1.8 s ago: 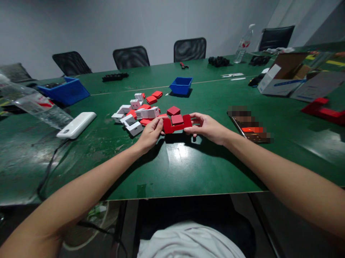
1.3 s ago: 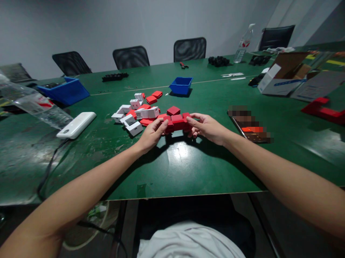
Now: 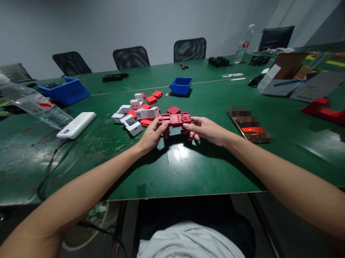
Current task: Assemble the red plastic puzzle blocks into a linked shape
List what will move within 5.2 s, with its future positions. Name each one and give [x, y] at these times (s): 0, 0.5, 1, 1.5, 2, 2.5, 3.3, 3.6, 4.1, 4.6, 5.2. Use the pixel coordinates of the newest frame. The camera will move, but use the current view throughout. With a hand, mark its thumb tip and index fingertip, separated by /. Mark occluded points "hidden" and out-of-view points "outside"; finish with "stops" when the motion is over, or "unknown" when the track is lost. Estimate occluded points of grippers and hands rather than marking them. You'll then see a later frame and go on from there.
red U-shaped plastic bracket: [176, 120] [176, 120] [178, 121] [177, 121] [178, 122] [179, 124] [178, 123] [177, 124] [177, 129] [179, 132] [180, 130]
left hand: [170, 122]/[171, 121] [167, 120]/[171, 125] [175, 128]/[173, 122] [175, 131]/[171, 119] [176, 132]/[170, 119] [175, 133]/[171, 114] [176, 137]/[170, 123] [177, 139]/[171, 123] [177, 143]/[178, 129] [177, 145]/[180, 130] [178, 144]/[182, 133]
right hand: [181, 126]/[181, 124] [181, 128]/[179, 125] [184, 116]/[184, 129] [181, 126]/[180, 124] [181, 134]/[179, 125] [183, 138]/[180, 129] [183, 133]/[184, 117] [184, 135]/[183, 117] [182, 138]/[178, 118] [181, 140]/[176, 127] [180, 144]/[185, 129]

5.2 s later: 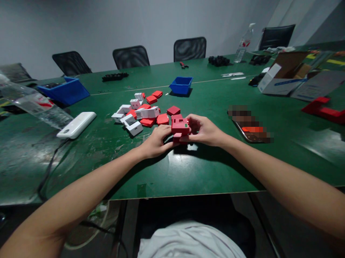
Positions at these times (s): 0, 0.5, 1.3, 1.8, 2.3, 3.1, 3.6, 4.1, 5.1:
left hand: [178, 143]/[182, 132] [174, 138]/[178, 129] [177, 141]/[177, 129] [171, 136]/[171, 125] [170, 134]/[168, 121] [170, 135]/[168, 123] [171, 134]/[164, 119] [171, 134]/[170, 122] [175, 134]/[168, 119]
right hand: [180, 143]/[186, 129] [181, 139]/[182, 133] [181, 137]/[181, 133] [180, 134]/[179, 125] [184, 124]/[182, 118] [188, 134]/[184, 120] [190, 130]/[188, 118] [190, 130]/[187, 117] [181, 142]/[180, 130]

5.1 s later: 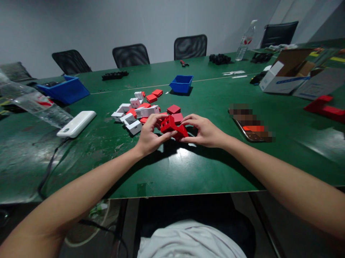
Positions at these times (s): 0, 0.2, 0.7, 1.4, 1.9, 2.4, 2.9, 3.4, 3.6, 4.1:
red U-shaped plastic bracket: [174, 128] [174, 128] [177, 130] [177, 128] [180, 131] [180, 131] [178, 124] [178, 126] [177, 126] [177, 122]
left hand: [175, 133]/[168, 118] [176, 136]/[169, 118] [180, 143]/[177, 118] [176, 139]/[178, 126] [174, 138]/[176, 123] [173, 137]/[176, 122] [171, 132]/[171, 117] [175, 134]/[169, 118] [176, 134]/[167, 116] [173, 133]/[167, 113]
right hand: [181, 141]/[180, 129] [181, 142]/[179, 129] [182, 141]/[179, 130] [181, 141]/[176, 124] [180, 140]/[177, 122] [184, 139]/[178, 124] [187, 132]/[183, 119] [186, 132]/[184, 121] [185, 132]/[183, 121] [183, 125]/[184, 115]

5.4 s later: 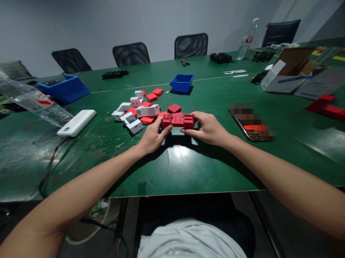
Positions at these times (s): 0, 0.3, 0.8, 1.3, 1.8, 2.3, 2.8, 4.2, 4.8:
red U-shaped plastic bracket: [178, 121] [178, 123] [179, 122] [180, 125] [180, 128] [181, 133] [181, 133] [184, 125] [188, 123]
left hand: [173, 125]/[170, 125] [174, 131]/[173, 125] [176, 128]/[171, 132] [176, 129]/[167, 132] [177, 134]/[170, 125] [176, 138]/[181, 127] [182, 146]/[180, 127] [190, 140]/[182, 130] [188, 123]/[186, 124]
right hand: [181, 132]/[188, 126] [180, 131]/[185, 122] [181, 128]/[189, 127] [181, 134]/[191, 130] [183, 138]/[188, 132] [184, 140]/[176, 122] [185, 136]/[186, 122] [180, 124]/[180, 116] [185, 118]/[184, 114]

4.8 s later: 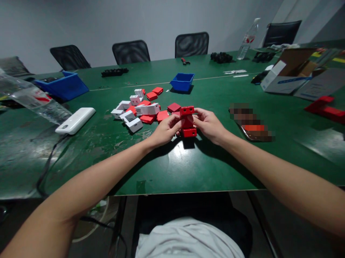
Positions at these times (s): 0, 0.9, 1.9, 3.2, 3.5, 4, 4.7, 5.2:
red U-shaped plastic bracket: [188, 122] [186, 126] [186, 126] [190, 116] [189, 114] [188, 117] [182, 120] [184, 126]
left hand: [188, 122]/[185, 123] [184, 122]/[184, 125] [183, 122]/[185, 125] [184, 128]/[186, 130] [190, 135]/[188, 126] [187, 133]/[181, 117] [187, 132]/[179, 112] [190, 131]/[181, 113]
right hand: [184, 117]/[183, 113] [183, 121]/[181, 116] [184, 123]/[184, 117] [189, 115]/[188, 109] [189, 114]/[190, 107] [187, 120]/[192, 110] [183, 133]/[181, 129] [184, 133]/[178, 124]

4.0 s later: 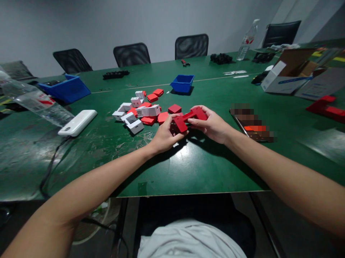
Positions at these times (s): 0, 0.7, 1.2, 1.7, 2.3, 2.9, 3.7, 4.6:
red U-shaped plastic bracket: [189, 118] [183, 122] [185, 127] [184, 119] [185, 129] [172, 119] [175, 122] [179, 125]
small red square block: hidden hidden hidden hidden hidden [184, 123] [190, 123] [192, 119]
left hand: [188, 134]/[182, 119] [189, 133]/[180, 114] [191, 133]/[182, 115] [188, 126]/[182, 118] [194, 148]/[185, 112] [183, 120]/[168, 111] [187, 135]/[173, 108] [188, 141]/[179, 113]
right hand: [188, 122]/[192, 111] [185, 135]/[182, 130] [185, 135]/[179, 125] [190, 111]/[189, 110] [186, 120]/[189, 115] [185, 127]/[178, 117] [186, 128]/[185, 120] [187, 123]/[190, 117]

